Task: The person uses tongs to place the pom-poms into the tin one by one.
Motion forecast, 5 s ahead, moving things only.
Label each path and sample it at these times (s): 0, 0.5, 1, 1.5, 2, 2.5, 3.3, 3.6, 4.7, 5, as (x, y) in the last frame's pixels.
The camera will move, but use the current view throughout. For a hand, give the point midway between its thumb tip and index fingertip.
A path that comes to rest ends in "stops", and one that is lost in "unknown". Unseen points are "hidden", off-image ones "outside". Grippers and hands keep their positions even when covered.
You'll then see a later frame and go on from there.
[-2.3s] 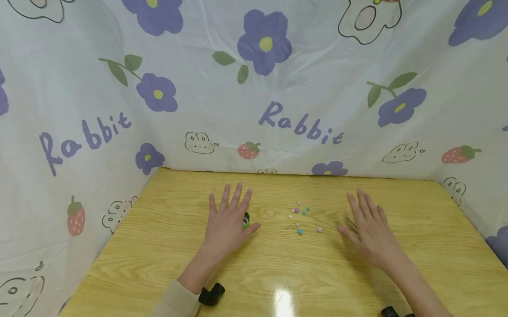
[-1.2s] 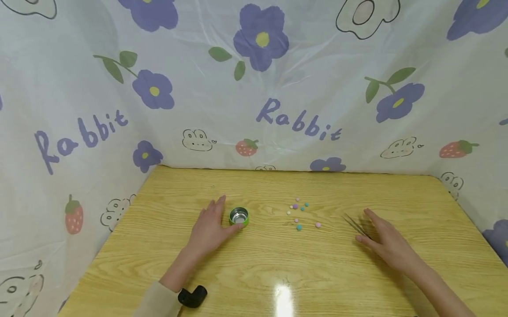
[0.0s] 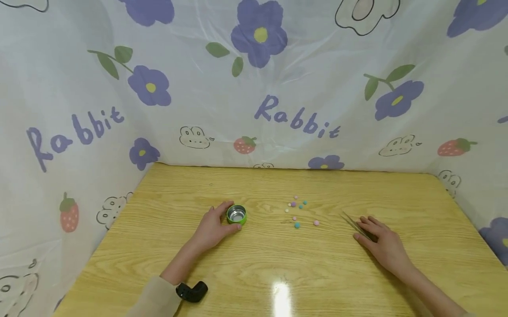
metal tweezers: (360, 228) (360, 226) (357, 226) (354, 223) (353, 220) (347, 217) (348, 212) (348, 210) (341, 224) (337, 224)
left hand: (231, 212) (236, 210) (239, 209) stops
right hand: (347, 227) (349, 227) (348, 227) (348, 227) (342, 220) (340, 219) (343, 214) (344, 214) (336, 227) (334, 227)

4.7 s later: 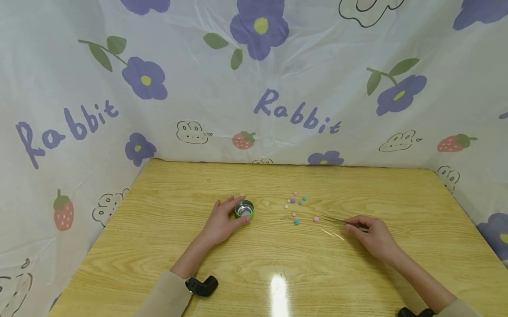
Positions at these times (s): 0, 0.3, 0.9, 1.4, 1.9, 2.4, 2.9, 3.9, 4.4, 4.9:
metal tweezers: (345, 223) (342, 223) (340, 223) (340, 223) (339, 223) (339, 224) (337, 219) (311, 198) (281, 198) (268, 203)
large pink pom-pom: (316, 218) (316, 218) (316, 218) (316, 218) (316, 219) (316, 219) (313, 213) (288, 193) (258, 195) (247, 202)
right hand: (335, 223) (333, 223) (331, 223) (330, 224) (330, 224) (331, 225) (328, 220) (303, 201) (274, 201) (262, 206)

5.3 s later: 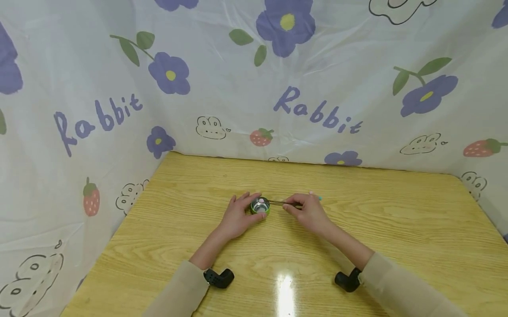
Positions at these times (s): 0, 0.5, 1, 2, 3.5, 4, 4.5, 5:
metal tweezers: (283, 203) (283, 203) (285, 203) (320, 188) (343, 202) stops
right hand: (275, 205) (276, 205) (277, 204) (311, 190) (335, 203) stops

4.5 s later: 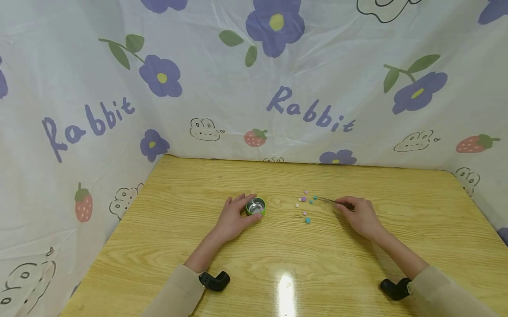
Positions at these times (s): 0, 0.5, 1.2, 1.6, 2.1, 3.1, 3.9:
metal tweezers: (336, 203) (335, 203) (335, 202) (334, 200) (322, 198) (302, 195) (284, 197)
small teal pom-pom: (315, 198) (315, 198) (314, 199) (313, 195) (301, 192) (280, 190) (263, 194)
right hand: (326, 203) (327, 204) (326, 203) (326, 201) (314, 199) (292, 198) (276, 199)

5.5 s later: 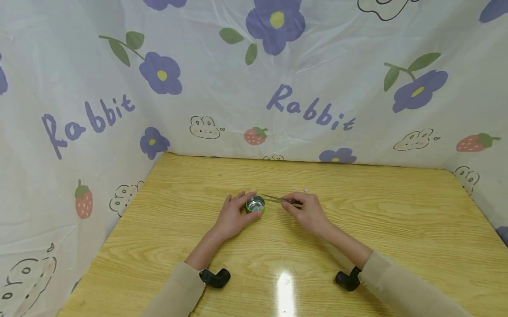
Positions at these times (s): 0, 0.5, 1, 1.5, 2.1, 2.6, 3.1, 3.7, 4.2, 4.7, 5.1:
metal tweezers: (282, 200) (289, 200) (295, 199) (305, 199) (313, 196) (323, 194) stops
right hand: (274, 201) (280, 202) (287, 201) (296, 199) (305, 197) (316, 195) stops

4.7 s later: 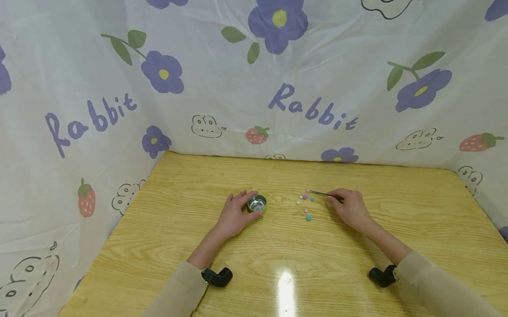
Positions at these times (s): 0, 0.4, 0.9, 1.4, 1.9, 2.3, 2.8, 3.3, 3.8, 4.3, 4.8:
metal tweezers: (326, 195) (325, 194) (322, 194) (317, 190) (306, 194) (296, 200) (284, 202) (281, 203) (280, 204) (284, 202) (299, 203)
small pink pom-pom: (308, 191) (307, 190) (303, 190) (298, 186) (286, 191) (274, 197) (263, 201) (259, 202) hidden hidden hidden
right hand: (318, 195) (318, 195) (314, 194) (309, 192) (298, 197) (288, 202) (277, 203) (274, 204) (274, 205) (276, 204) (291, 205)

